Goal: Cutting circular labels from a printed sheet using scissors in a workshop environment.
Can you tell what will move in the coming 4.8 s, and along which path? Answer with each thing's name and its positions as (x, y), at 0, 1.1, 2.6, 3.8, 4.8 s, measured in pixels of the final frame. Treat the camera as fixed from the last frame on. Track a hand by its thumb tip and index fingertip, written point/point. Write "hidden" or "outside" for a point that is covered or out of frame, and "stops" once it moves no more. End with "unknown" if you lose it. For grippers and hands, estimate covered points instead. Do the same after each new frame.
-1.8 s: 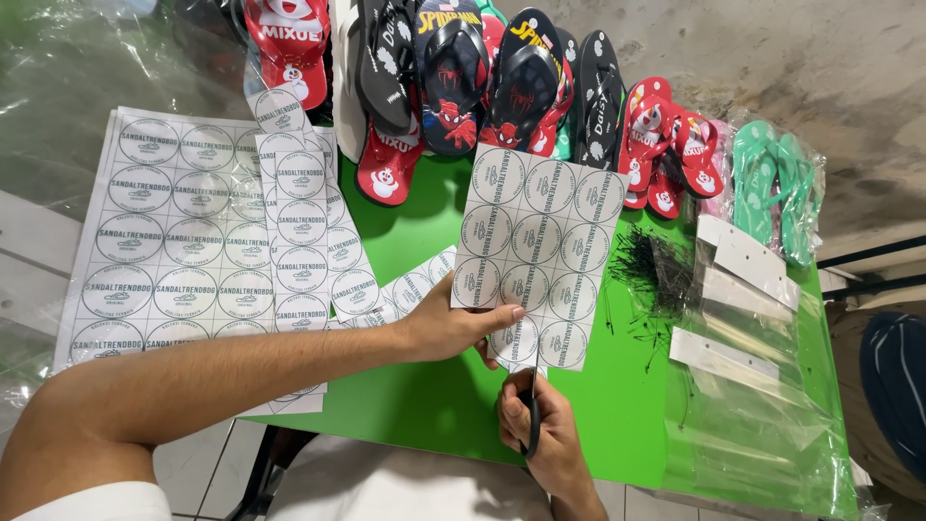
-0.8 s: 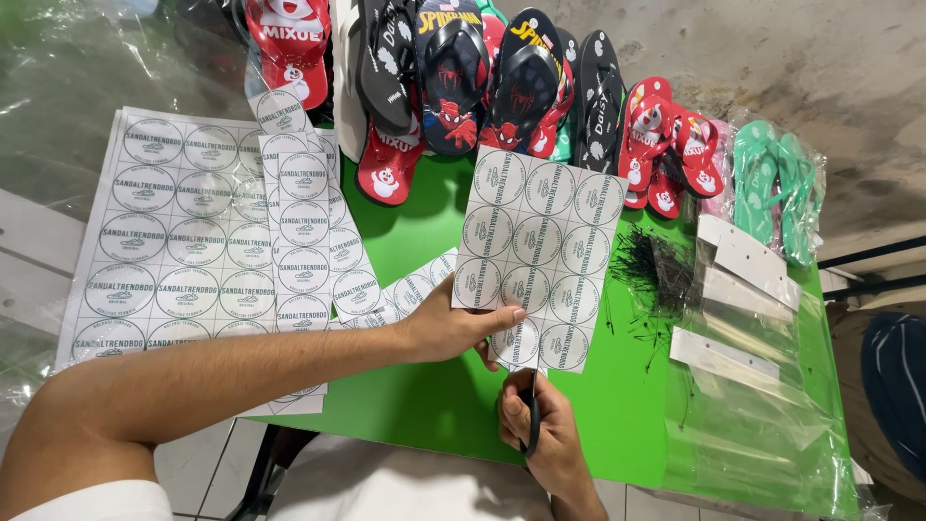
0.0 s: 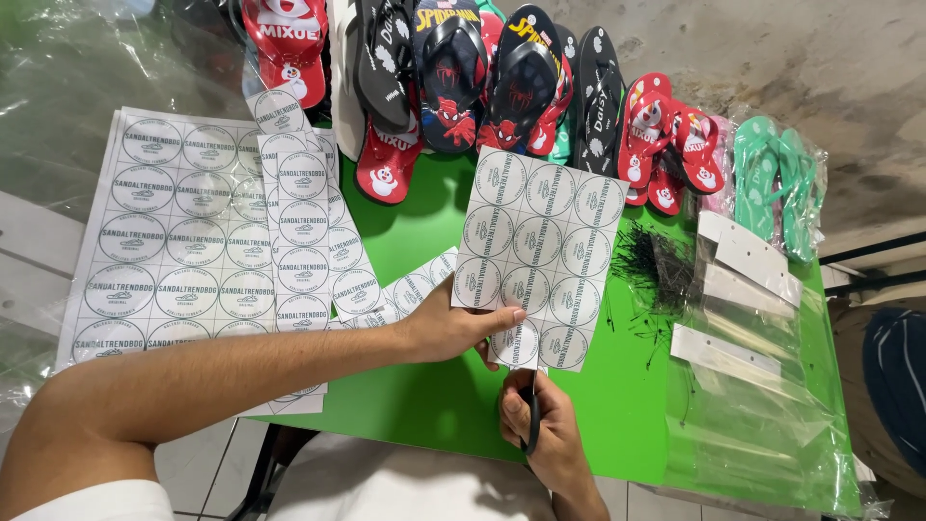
left hand: (526, 314)/(521, 305) (526, 316)/(520, 312) (527, 321)/(518, 327) stops
right hand: (508, 396)/(505, 402) (508, 401)/(503, 403) (510, 398)/(495, 385) (507, 395)/(494, 381) (509, 396)/(494, 378)

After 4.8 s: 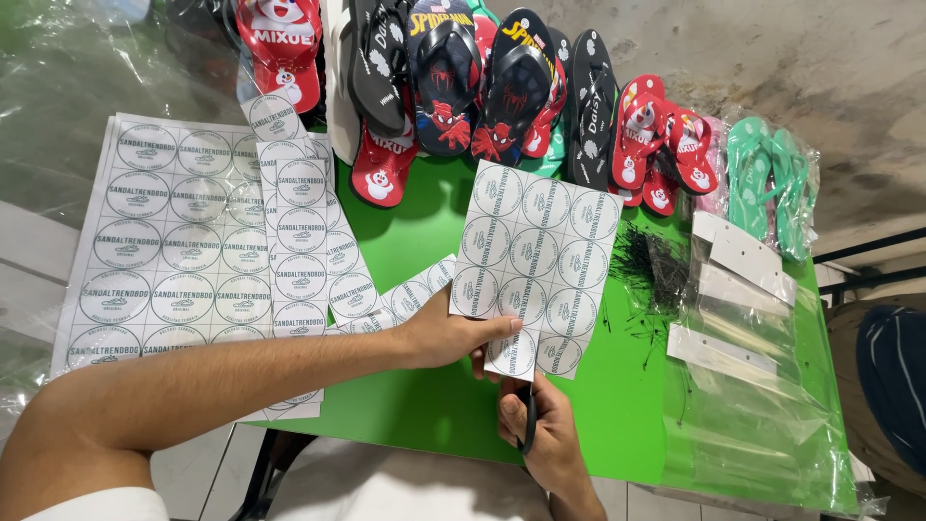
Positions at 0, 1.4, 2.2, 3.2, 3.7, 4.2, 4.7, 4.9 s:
printed sheet of circular labels: (535, 260) (543, 247) (497, 263) (515, 240) (527, 264) (536, 279) (531, 286) (532, 286)
black-handled scissors: (530, 410) (540, 400) (528, 402) (582, 408) (559, 406) (547, 415) (537, 433) (531, 434)
left hand: (524, 325)/(516, 331) (510, 300)/(516, 284) (516, 314)/(516, 321) (500, 312)/(460, 326) (511, 315)/(520, 287) (514, 300)/(514, 294) stops
right hand: (506, 398)/(491, 380) (518, 407)/(500, 359) (501, 418)/(492, 366) (561, 404)/(549, 372) (534, 407)/(527, 352) (522, 424)/(508, 414) (527, 458)/(531, 459) (526, 461)/(526, 463)

